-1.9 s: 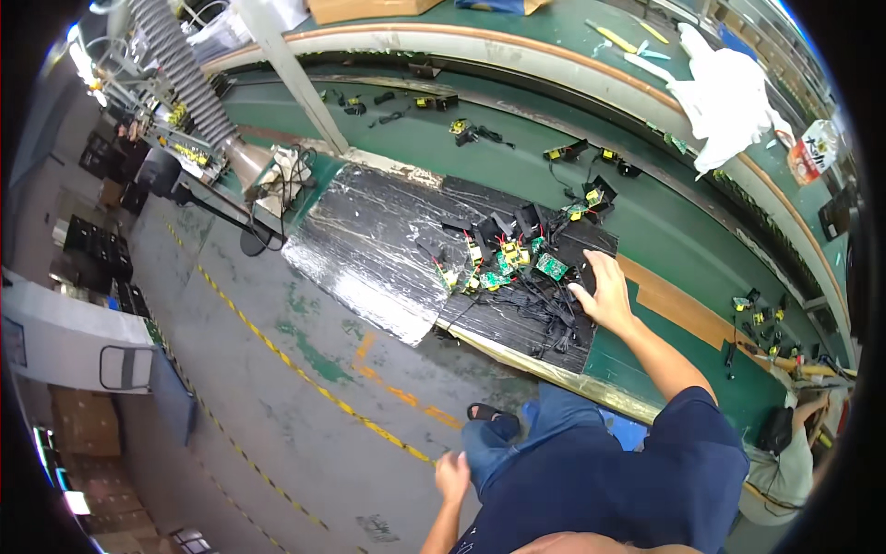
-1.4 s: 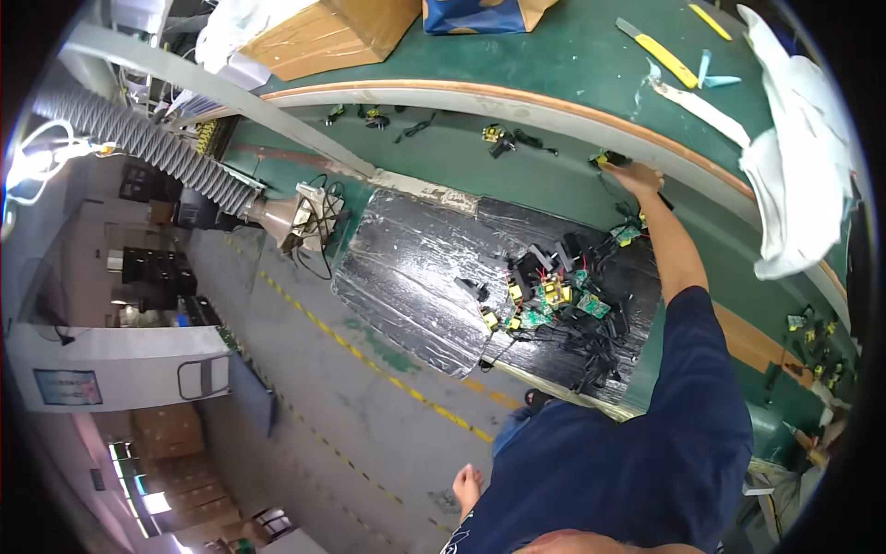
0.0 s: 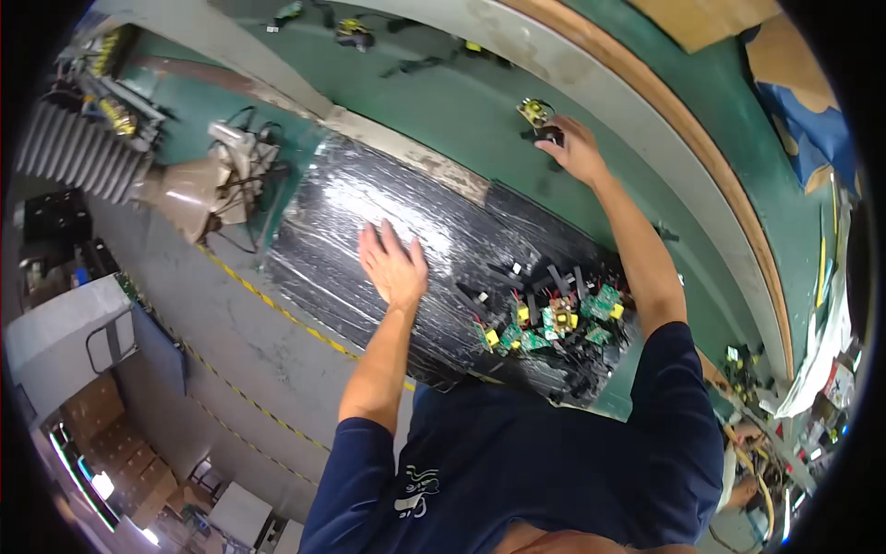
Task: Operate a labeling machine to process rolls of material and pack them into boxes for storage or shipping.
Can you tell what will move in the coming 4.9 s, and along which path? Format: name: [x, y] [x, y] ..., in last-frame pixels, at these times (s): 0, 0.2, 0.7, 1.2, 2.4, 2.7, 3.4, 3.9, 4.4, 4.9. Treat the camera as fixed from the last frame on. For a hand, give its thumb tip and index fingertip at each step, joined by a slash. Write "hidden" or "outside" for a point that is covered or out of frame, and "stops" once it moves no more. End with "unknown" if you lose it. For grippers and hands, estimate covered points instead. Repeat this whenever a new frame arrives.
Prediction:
adapter circuit board with black cable: [537, 119] [571, 197] [602, 279] hidden hidden hidden hidden hidden hidden hidden
adapter circuit board with black cable: [476, 48] [476, 48] [476, 48] [487, 54] [503, 243] hidden hidden hidden hidden hidden
adapter circuit board with black cable: [353, 32] [353, 32] [353, 32] hidden hidden hidden [565, 287] hidden hidden hidden
left hand: [415, 240]/[386, 222] [404, 245]/[374, 227] [406, 244]/[377, 227] [413, 246]/[380, 227] [417, 247]/[385, 227] [423, 246]/[389, 225] [414, 227]/[387, 208] [408, 313]/[394, 288] [515, 424]/[525, 409] [584, 431]/[588, 421]
right hand: [542, 152]/[548, 131] [583, 236]/[585, 210] [642, 280]/[651, 265] [431, 74]/[468, 17] [458, 174]/[449, 140] [354, 63]/[353, 52] [580, 304]/[574, 295] [537, 450]/[562, 444] [564, 494]/[576, 493] [560, 494]/[567, 493]

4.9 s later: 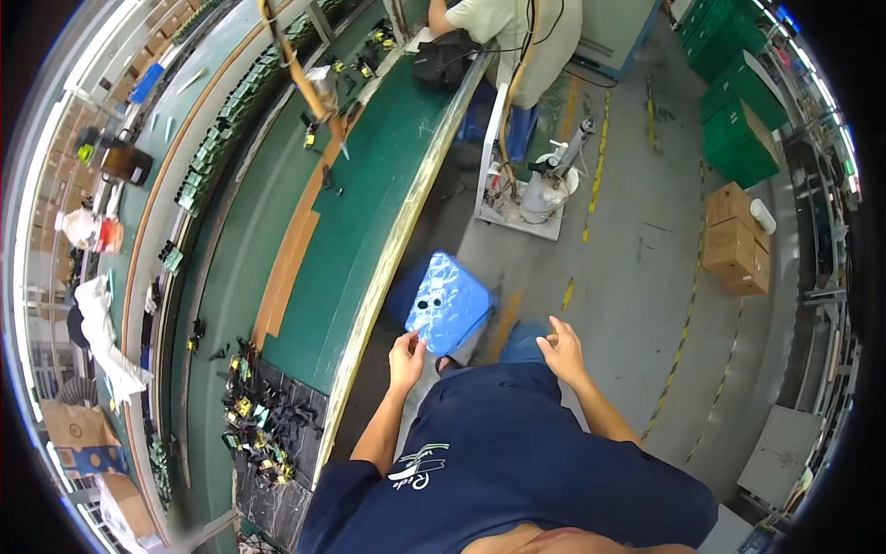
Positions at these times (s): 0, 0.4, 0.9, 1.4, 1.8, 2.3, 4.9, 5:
left hand: [423, 344]/[417, 336] [433, 307]/[424, 303] [388, 212]/[387, 224] [396, 209]/[399, 219] [393, 210]/[398, 215] [389, 217]/[394, 225] [379, 211]/[382, 226] [378, 211]/[382, 226]
right hand: [546, 339]/[554, 319] [584, 240]/[583, 237] [591, 125]/[590, 127] [502, 146]/[499, 146] [515, 159]/[512, 157] [506, 169]/[501, 166] [563, 160]/[560, 151] [564, 162]/[560, 154]

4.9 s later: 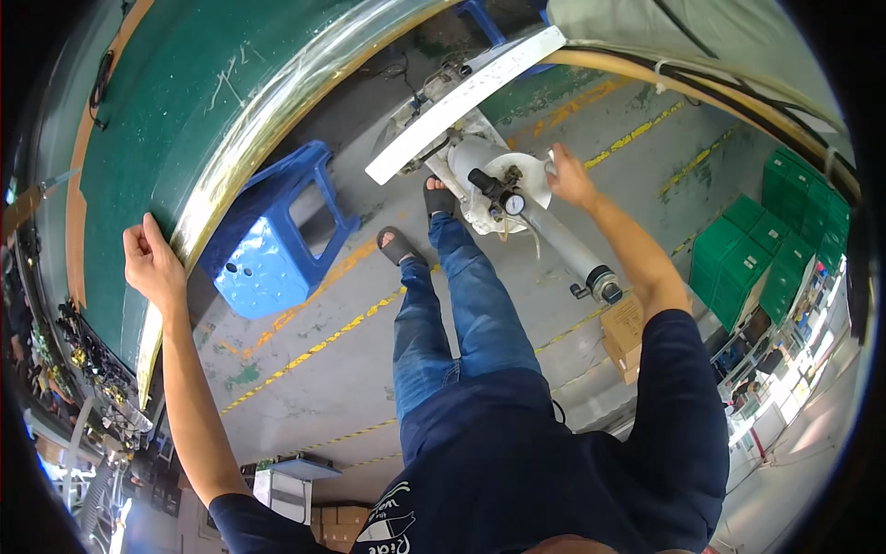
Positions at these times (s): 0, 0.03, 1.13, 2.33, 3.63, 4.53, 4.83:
dispenser lid with air cylinder and gauge: [514, 195] [514, 195] [514, 195] [514, 195] [557, 199] [531, 216] [532, 216]
metal T-handle clamp screw: [552, 165] [555, 165] [544, 153] [527, 177] [553, 160] [543, 166] [540, 168]
left hand: [145, 217]/[152, 237] [145, 216]/[153, 235] [127, 218]/[135, 229] [540, 198]/[524, 166] [632, 274]/[619, 278] [640, 264]/[626, 276] [636, 261]/[624, 273]
right hand: [554, 160]/[563, 143] [553, 163]/[560, 145] [543, 155]/[540, 141] [522, 191]/[521, 189] [539, 178]/[534, 158] [557, 192]/[546, 173] [558, 185]/[557, 157]

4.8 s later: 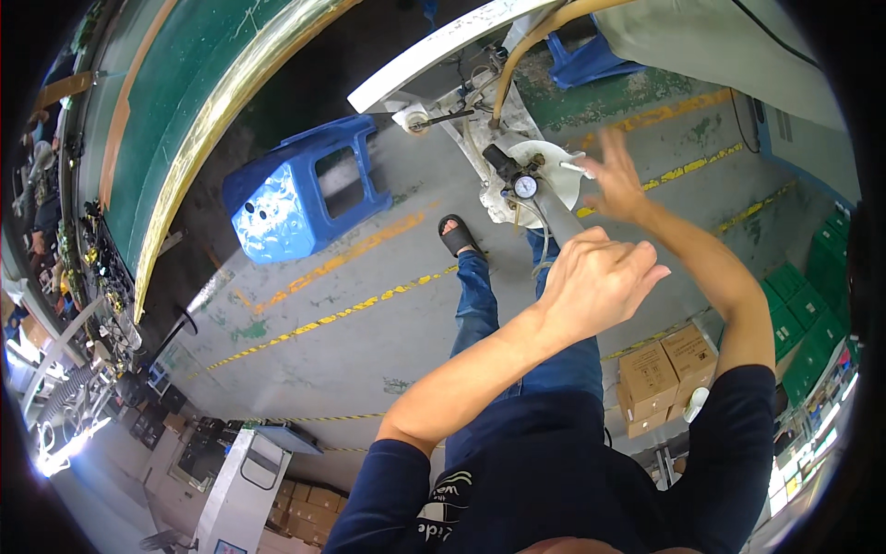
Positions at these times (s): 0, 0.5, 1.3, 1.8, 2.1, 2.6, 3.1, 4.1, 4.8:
dispenser lid with air cylinder and gauge: [536, 184] [542, 182] [548, 174] [564, 171] [567, 171] [553, 175] [522, 206] [455, 234] [455, 234]
metal T-handle clamp screw: [574, 168] [576, 158] [584, 172] [585, 172] [587, 171] [588, 161] [583, 132] stops
left hand: [653, 262]/[637, 271] [651, 265]/[636, 273] [652, 267]/[640, 272] [648, 268]/[637, 273] [648, 268]/[636, 273] [639, 274]/[629, 278] [336, 325]/[344, 325] [429, 288]/[431, 284] [492, 320]/[488, 306]
right hand: [591, 188]/[594, 158] [584, 209]/[584, 186] [586, 206]/[594, 189] [580, 188]/[590, 160] [577, 172]/[589, 152] [600, 172]/[594, 154] [601, 203]/[606, 189] [544, 160]/[549, 162] [494, 157]/[489, 146]

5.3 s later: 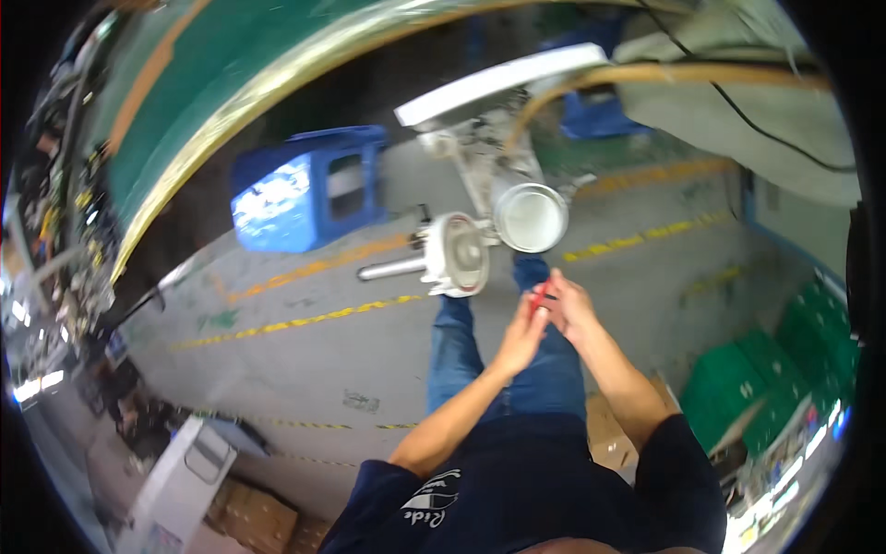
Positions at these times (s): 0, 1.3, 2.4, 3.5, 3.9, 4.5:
white empty glue cartridge with green label: [530, 217] [530, 217] [539, 219] [551, 225] [556, 252] [561, 306]
red-handled pliers: [539, 296] [558, 239] [577, 245] [588, 252] [624, 313] [582, 400]
left hand: [545, 312]/[537, 293] [534, 285]/[525, 281] [529, 232]/[509, 206] [522, 234]/[517, 241] [538, 297]/[527, 312] [523, 318]/[517, 296]
right hand: [556, 272]/[545, 285] [568, 231]/[566, 236] [574, 241]/[575, 244] [585, 247]/[587, 249] [626, 311]/[623, 315] [576, 416]/[574, 412]

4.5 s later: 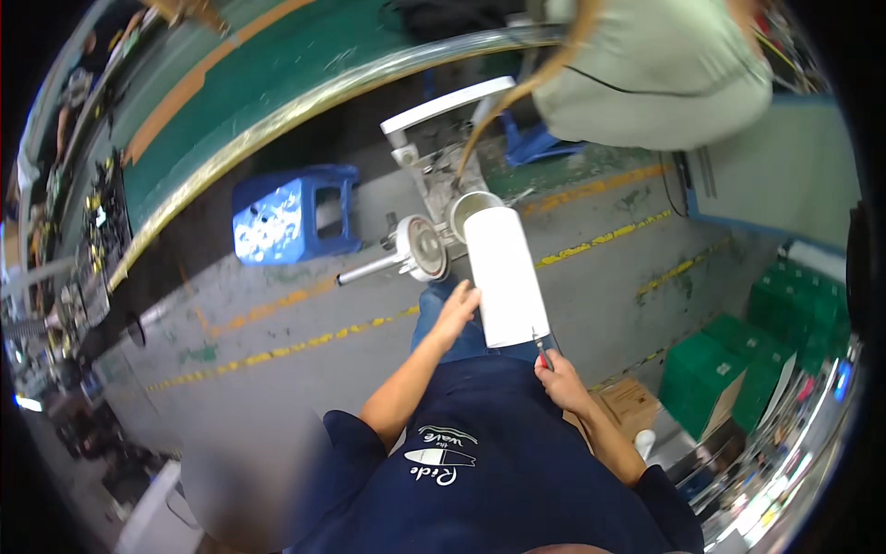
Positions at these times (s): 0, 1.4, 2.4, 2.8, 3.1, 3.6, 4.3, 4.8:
white empty glue cartridge with green label: [505, 277] [668, 441] [618, 494] [606, 483] stops
white full glue cartridge: [644, 445] [644, 445] [644, 445] [644, 445] [644, 445] [634, 447] [625, 430] [626, 427]
red-handled pliers: [541, 353] hidden [600, 506] [592, 495] [584, 497] [580, 525] [600, 474] [612, 436]
left hand: [476, 291]/[471, 284] [695, 426]/[686, 419] [611, 490]/[625, 486] [599, 479]/[610, 472] [627, 436]/[632, 423] [636, 429]/[630, 424] [624, 408]/[611, 404] [630, 397]/[613, 395]
right hand: [540, 368]/[537, 366] [594, 480]/[597, 477] [601, 507]/[603, 502] [593, 497]/[594, 492] [587, 497]/[586, 493] [581, 521]/[581, 518] [613, 436]/[601, 442] [619, 432]/[607, 434]

